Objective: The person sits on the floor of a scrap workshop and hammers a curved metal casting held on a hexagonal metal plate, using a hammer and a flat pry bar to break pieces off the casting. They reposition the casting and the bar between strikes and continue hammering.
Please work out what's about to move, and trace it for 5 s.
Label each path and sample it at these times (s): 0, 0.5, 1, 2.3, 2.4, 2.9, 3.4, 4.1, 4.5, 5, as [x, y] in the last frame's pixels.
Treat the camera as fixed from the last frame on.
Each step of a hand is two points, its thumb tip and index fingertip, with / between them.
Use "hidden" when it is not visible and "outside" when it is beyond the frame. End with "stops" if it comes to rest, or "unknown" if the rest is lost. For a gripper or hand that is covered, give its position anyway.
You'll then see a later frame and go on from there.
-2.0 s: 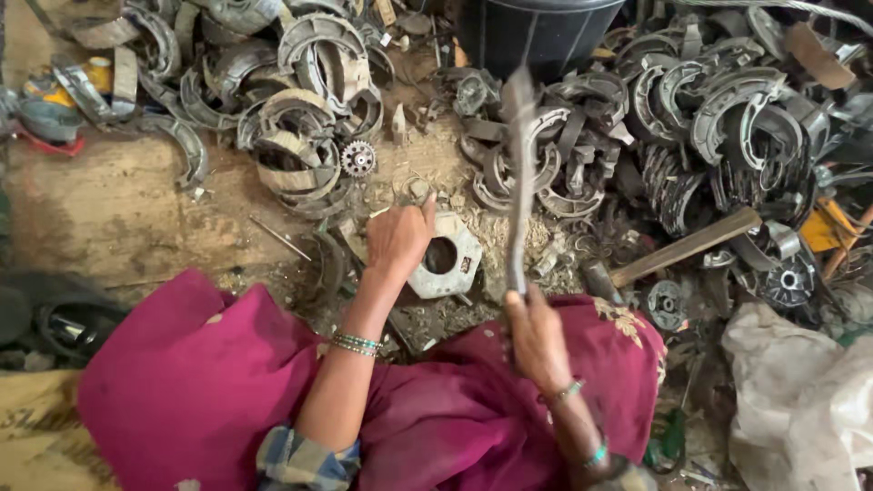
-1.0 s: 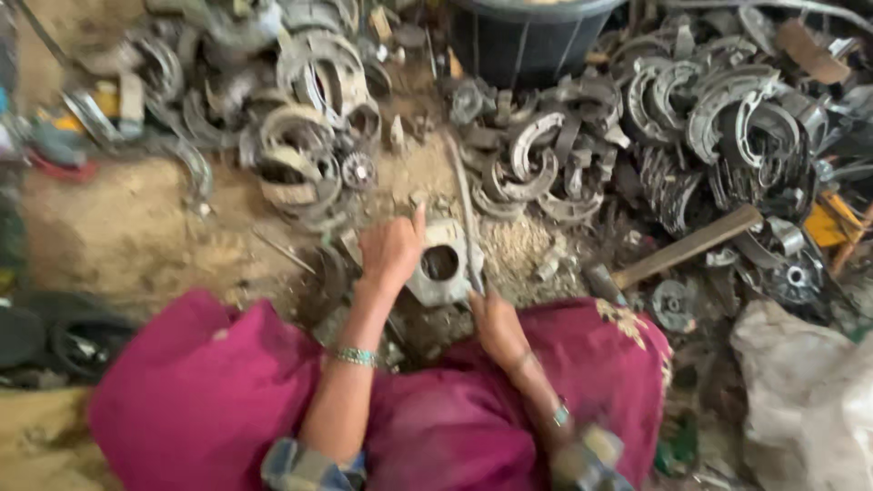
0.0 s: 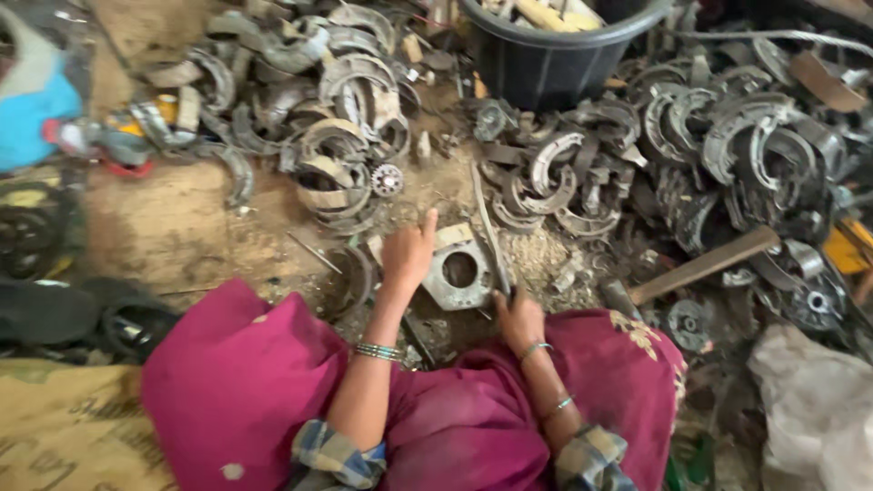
flat curved metal pry bar: [491, 239] [482, 234] [480, 237] [483, 258] [483, 258] [483, 258] [485, 263] [528, 224] stops
wooden-handled hammer: [690, 270] [690, 270] [690, 270] [690, 270] [690, 270] [690, 270] [690, 270] [690, 270] [705, 271] [700, 320]
curved brake shoe casting with tan face: [447, 236] [412, 210] [350, 114] stops
curved grey brake shoe casting: hidden hidden hidden [563, 212] [555, 203] [484, 253] [450, 252] [461, 264] [471, 278] [478, 271]
left hand: [436, 213]/[422, 245] [422, 199]/[397, 210] [379, 208]/[352, 181] [434, 270]/[429, 248] [436, 270]/[431, 247] [476, 292]/[459, 242] [450, 274]/[439, 252] [454, 288]/[447, 265] [459, 307]/[461, 282] [462, 305]/[463, 280]
right hand: [497, 292]/[513, 292] [493, 287]/[515, 273] [484, 288]/[505, 274] [547, 211]/[562, 203] [542, 216]/[560, 206] [490, 251]/[493, 245] [489, 284]/[510, 281] [592, 240]/[597, 233] [657, 291]/[653, 276] [659, 317]/[667, 312]

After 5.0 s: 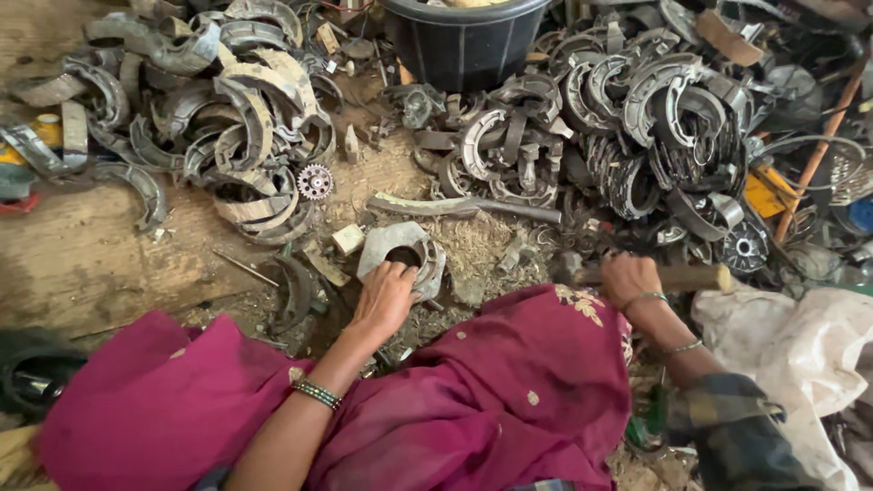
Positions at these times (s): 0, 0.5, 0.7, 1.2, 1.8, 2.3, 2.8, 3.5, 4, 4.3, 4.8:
wooden-handled hammer: [644, 277] [635, 292] [522, 311] [500, 277] [626, 243] [535, 297] [475, 313] [477, 322] [688, 287] [480, 321] [680, 280]
left hand: [417, 296]/[415, 271] [424, 298]/[417, 279] [424, 298]/[419, 282] [424, 305]/[415, 299] [425, 302]/[421, 289] [422, 302]/[416, 290] [417, 298]/[413, 294] [416, 296]/[416, 290] [423, 298]/[419, 273] [418, 292]/[419, 281] [414, 294]/[420, 271]
right hand: [608, 279]/[615, 273] [641, 276]/[618, 289] [513, 308]/[513, 293] [492, 280]/[489, 282] [600, 280]/[587, 258] [535, 292]/[531, 290] [467, 302]/[471, 313] [476, 300]/[474, 302] [651, 321]/[626, 292] [471, 303]/[473, 309] [643, 318]/[629, 284]

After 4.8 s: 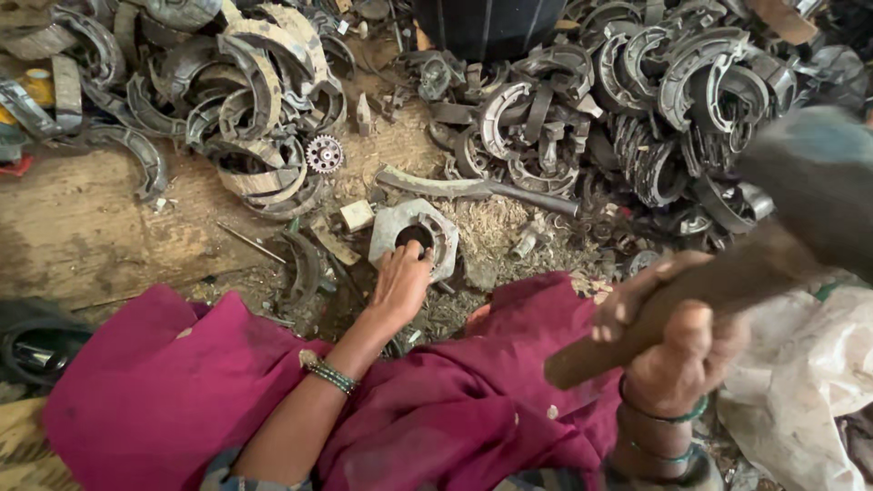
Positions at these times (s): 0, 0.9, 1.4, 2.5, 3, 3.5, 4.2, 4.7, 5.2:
wooden-handled hammer: [723, 280] [647, 273] [586, 294] [535, 290] [662, 290] [514, 329] [498, 336] [645, 305] [505, 322]
curved grey brake shoe casting: [436, 236] [438, 238] [437, 235] [439, 237] [440, 238] [438, 232] [432, 232] [439, 237] [423, 223]
left hand: [422, 272]/[430, 249] [427, 268]/[428, 259] [426, 272]/[428, 256] [428, 268]/[422, 268] [430, 271]/[433, 259] [426, 265]/[427, 257] [426, 252]/[419, 253] [434, 264]/[423, 269] [420, 252]/[414, 250]
right hand: [673, 315]/[660, 278] [593, 306]/[586, 283] [583, 304]/[567, 297] [518, 305]/[508, 306] [629, 325]/[614, 300] [502, 312]/[496, 314] [483, 317]/[478, 320] [579, 324]/[572, 301] [500, 294]/[492, 307]

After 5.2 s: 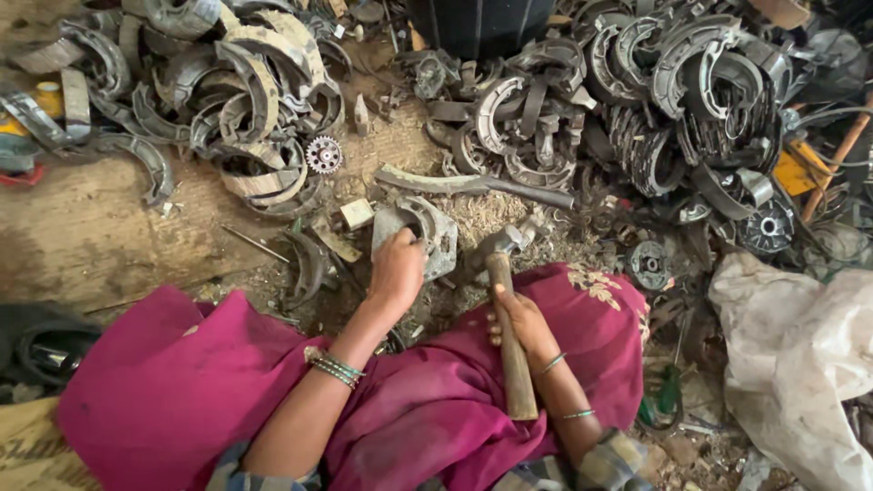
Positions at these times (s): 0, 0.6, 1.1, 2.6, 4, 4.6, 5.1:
wooden-handled hammer: [509, 316] [510, 319] [511, 319] [650, 278] [541, 293] [502, 317] [691, 286]
curved grey brake shoe casting: [424, 221] [425, 257] [432, 241] [439, 245] [438, 237] [428, 233] [439, 241]
left hand: [422, 249]/[416, 248] [413, 220]/[406, 235] [438, 265]/[419, 223] [431, 281]/[430, 261] [425, 273]/[427, 256] [422, 264]/[422, 254] [437, 284]/[432, 262]
right hand: [503, 289]/[495, 303] [502, 288]/[495, 302] [501, 289]/[494, 302] [628, 305]/[608, 269] [539, 291]/[529, 291] [482, 296]/[480, 304] [624, 320]/[615, 285]

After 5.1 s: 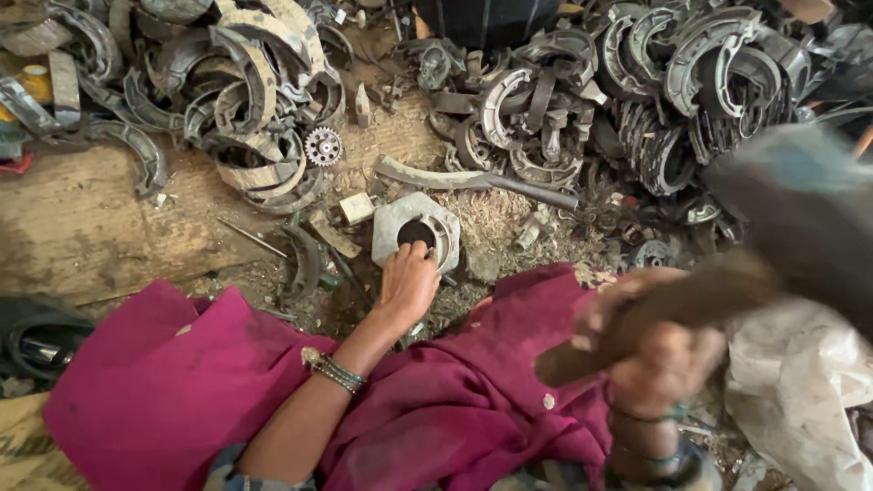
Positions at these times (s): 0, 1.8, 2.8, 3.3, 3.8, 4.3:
wooden-handled hammer: [703, 293] [543, 288] [511, 318] [617, 295] [551, 311] [497, 330]
left hand: [437, 278]/[433, 257] [422, 274]/[425, 265] [426, 260]/[427, 254] [427, 270]/[430, 262] stops
right hand: [631, 326]/[622, 289] [535, 292]/[520, 307] [502, 299]/[487, 310] [586, 321]/[576, 308] [549, 318]/[536, 313] [483, 311]/[477, 319]

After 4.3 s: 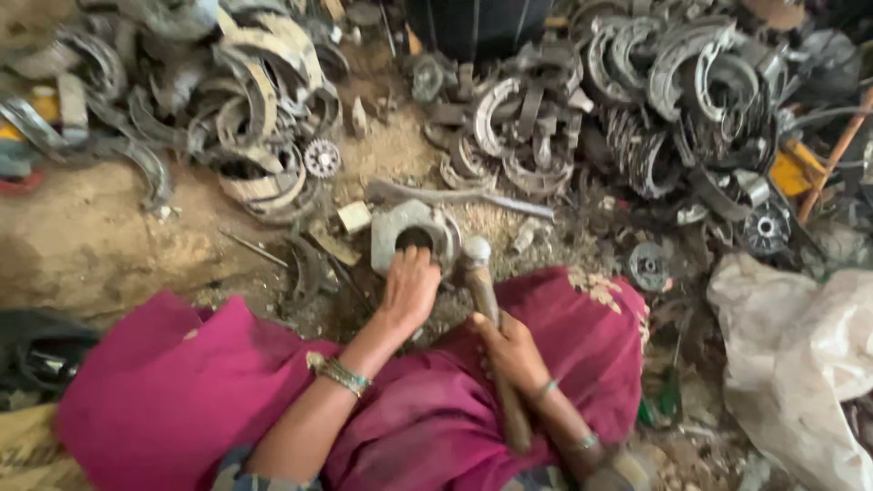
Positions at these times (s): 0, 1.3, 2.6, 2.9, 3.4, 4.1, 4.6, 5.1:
flat curved metal pry bar: [461, 195] [461, 195] [461, 195] [461, 195] [458, 200] [459, 210] [452, 212] [462, 209]
wooden-handled hammer: [495, 334] [643, 308] [651, 394] hidden hidden hidden hidden hidden
curved grey brake shoe casting: [441, 237] [439, 237] [429, 235] [424, 228] [398, 216] [380, 187] [403, 215] [407, 211]
left hand: [429, 274]/[428, 272] [430, 278]/[428, 271] [436, 280]/[422, 245] [423, 265]/[419, 239] [395, 232]/[375, 208] [381, 206]/[358, 190] [404, 230]/[384, 209] [401, 234]/[387, 210]
right hand: [480, 315]/[475, 323] [597, 342]/[581, 313] [639, 340]/[628, 334] [635, 307]/[650, 289] [501, 223]/[508, 194] [505, 213]/[516, 213] [477, 245]/[493, 232] [473, 251]/[477, 249]

